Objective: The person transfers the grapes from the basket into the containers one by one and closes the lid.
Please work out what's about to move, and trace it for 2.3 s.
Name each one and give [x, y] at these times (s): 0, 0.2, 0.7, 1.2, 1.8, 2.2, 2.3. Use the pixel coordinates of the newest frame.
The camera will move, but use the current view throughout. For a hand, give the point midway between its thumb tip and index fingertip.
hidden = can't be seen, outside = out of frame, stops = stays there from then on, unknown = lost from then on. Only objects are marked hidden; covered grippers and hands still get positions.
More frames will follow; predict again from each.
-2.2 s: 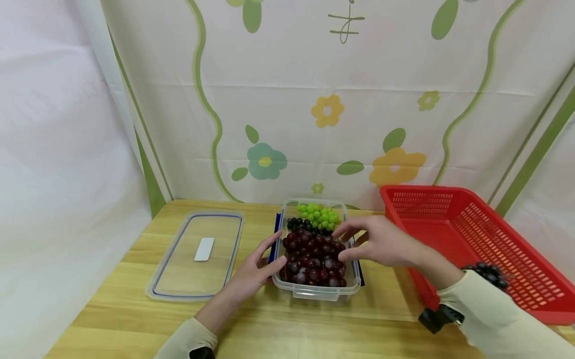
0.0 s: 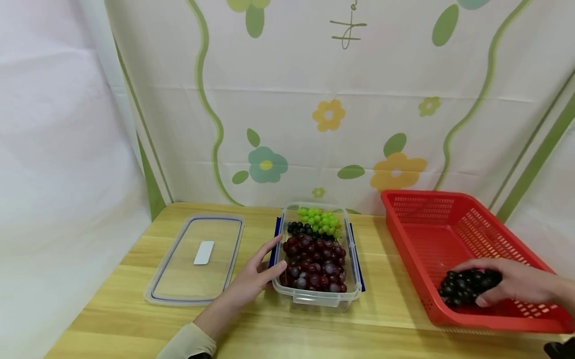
bunch of black grapes: [468, 286] [465, 280] [462, 280] [468, 266] [459, 218] [392, 199] hidden
right hand: [470, 286] [467, 274] [460, 280] [474, 257] [464, 205] [389, 189] unknown

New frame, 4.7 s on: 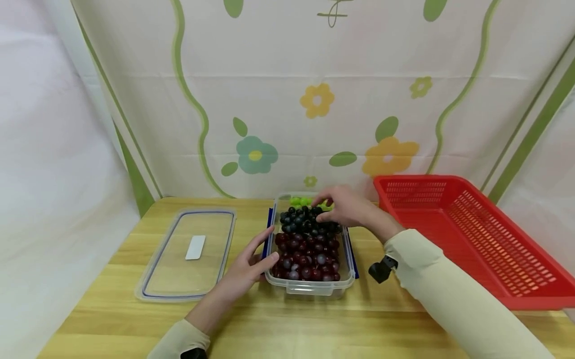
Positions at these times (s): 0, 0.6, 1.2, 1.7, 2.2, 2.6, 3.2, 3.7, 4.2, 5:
clear plastic lid with blue seal: [190, 253] [190, 253] [190, 253] [190, 253] [190, 253] [190, 253] [188, 257] [180, 246] [209, 217] hidden
left hand: [274, 241] [274, 241] [274, 241] [231, 227] [146, 237] [147, 243] [149, 249] [138, 240] [170, 212] unknown
right hand: [312, 218] [320, 229] [316, 221] [277, 213] [217, 229] [224, 242] [214, 253] [203, 241] [249, 205] unknown

